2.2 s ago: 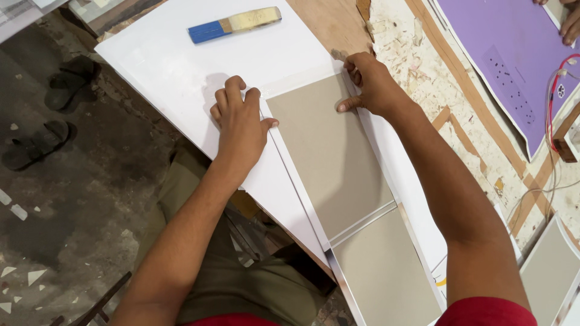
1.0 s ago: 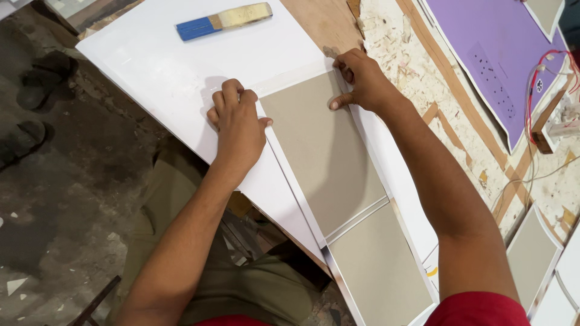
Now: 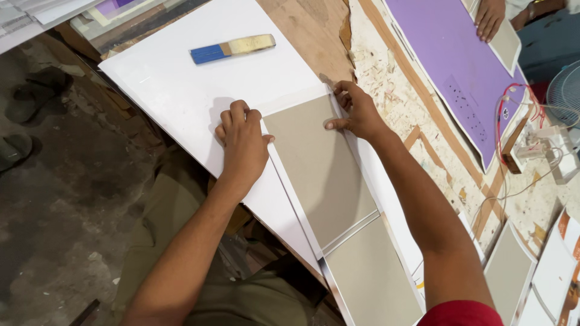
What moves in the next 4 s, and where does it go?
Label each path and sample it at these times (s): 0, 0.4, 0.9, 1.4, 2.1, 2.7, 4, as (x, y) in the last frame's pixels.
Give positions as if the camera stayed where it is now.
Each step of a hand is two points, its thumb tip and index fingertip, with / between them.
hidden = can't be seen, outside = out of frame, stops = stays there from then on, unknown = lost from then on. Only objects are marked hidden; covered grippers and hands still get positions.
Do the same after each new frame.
left hand: (271, 138)/(261, 124) (272, 136)/(259, 114) (274, 136)/(259, 114) (273, 135)/(259, 116) (280, 134)/(257, 116) (280, 135)/(255, 116) (275, 141)/(254, 105)
right hand: (324, 128)/(336, 90) (325, 128)/(332, 92) (326, 128)/(332, 91) (325, 128)/(333, 94) (329, 127)/(333, 93) (328, 128)/(332, 91) (323, 122)/(328, 71)

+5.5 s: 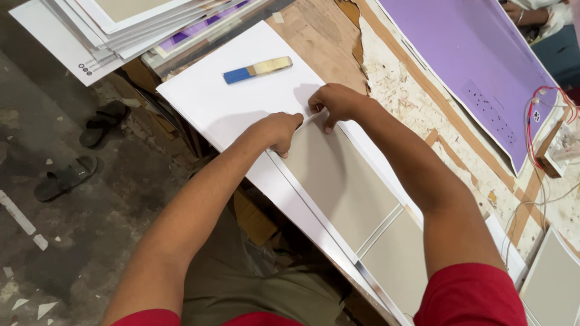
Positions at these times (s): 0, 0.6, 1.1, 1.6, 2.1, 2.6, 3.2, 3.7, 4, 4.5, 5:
grey two-panel cardboard cover with white edges: (380, 233) (384, 223) (386, 225) (388, 219) (388, 219) (389, 218) (392, 223) (396, 219) (397, 221) (393, 222) (404, 213)
flat tool with blue and cream taped ends: (257, 70) (257, 70) (257, 70) (257, 70) (257, 70) (257, 70) (258, 62) (271, 145) (293, 111) (292, 110) (295, 117)
left hand: (283, 156)/(294, 128) (288, 161)/(304, 120) (314, 171)/(305, 125) (319, 179)/(300, 146) (311, 169)/(302, 146) (276, 167)/(266, 148) (262, 76)/(259, 51) (277, 146)/(285, 137) (302, 113)/(301, 108) (300, 114)/(316, 111) (304, 124)/(318, 121)
right hand: (330, 132)/(320, 114) (332, 126)/(325, 110) (340, 119)/(329, 109) (292, 126)/(320, 107) (330, 102)/(335, 100) (328, 100)/(343, 106) (322, 118)/(332, 112) (344, 115)/(338, 111) (357, 114)/(344, 111) (343, 115)/(345, 114) (322, 117)/(337, 115)

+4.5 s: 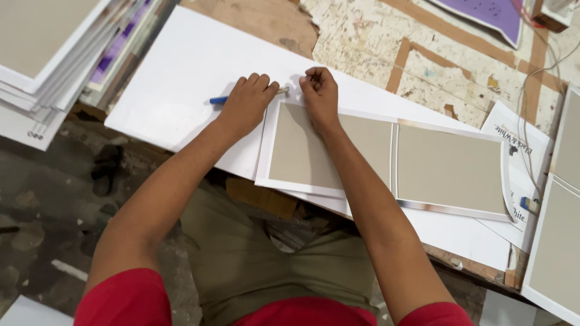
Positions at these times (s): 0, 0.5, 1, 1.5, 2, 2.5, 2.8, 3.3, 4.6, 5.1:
grey two-panel cardboard cover with white edges: (394, 163) (401, 151) (396, 148) (394, 147) (391, 142) (390, 142) (391, 142) (398, 139) (391, 147) (391, 143)
flat tool with blue and cream taped ends: (249, 96) (252, 102) (238, 175) (214, 189) (230, 116) (234, 190) (240, 140) (265, 82) (248, 181) (259, 184)
left hand: (259, 96)/(273, 86) (265, 106)/(277, 96) (253, 185)/(267, 173) (230, 192)/(242, 178) (244, 122)/(265, 114) (253, 190)/(270, 173) (255, 142)/(274, 131) (278, 79)/(280, 63) (257, 174)/(264, 157) (261, 165)/(255, 158)
right hand: (302, 77)/(305, 75) (282, 89)/(296, 80) (271, 92)/(293, 88) (273, 77)/(288, 75) (261, 85)/(267, 59) (268, 75)/(273, 53) (306, 65)/(306, 61) (308, 65)/(309, 59) (304, 71)/(309, 62) (482, 150)/(511, 157)

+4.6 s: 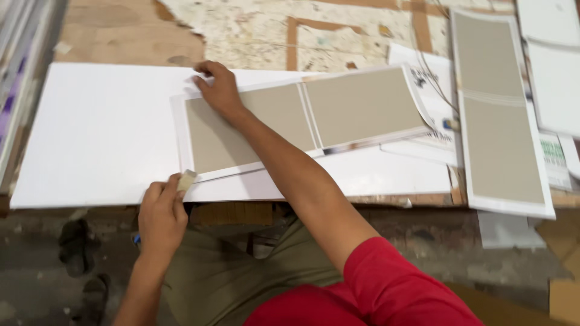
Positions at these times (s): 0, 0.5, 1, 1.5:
grey two-panel cardboard cover with white edges: (311, 118) (319, 112) (288, 113) (244, 108)
flat tool with blue and cream taped ends: (166, 206) (183, 203) (142, 154) (116, 140)
left hand: (178, 195)/(177, 177) (179, 184)/(173, 180) (142, 144)/(132, 132) (120, 134)/(107, 120)
right hand: (196, 77)/(197, 67) (395, 88)/(424, 85) (371, 113)/(411, 97) (339, 134)/(366, 110)

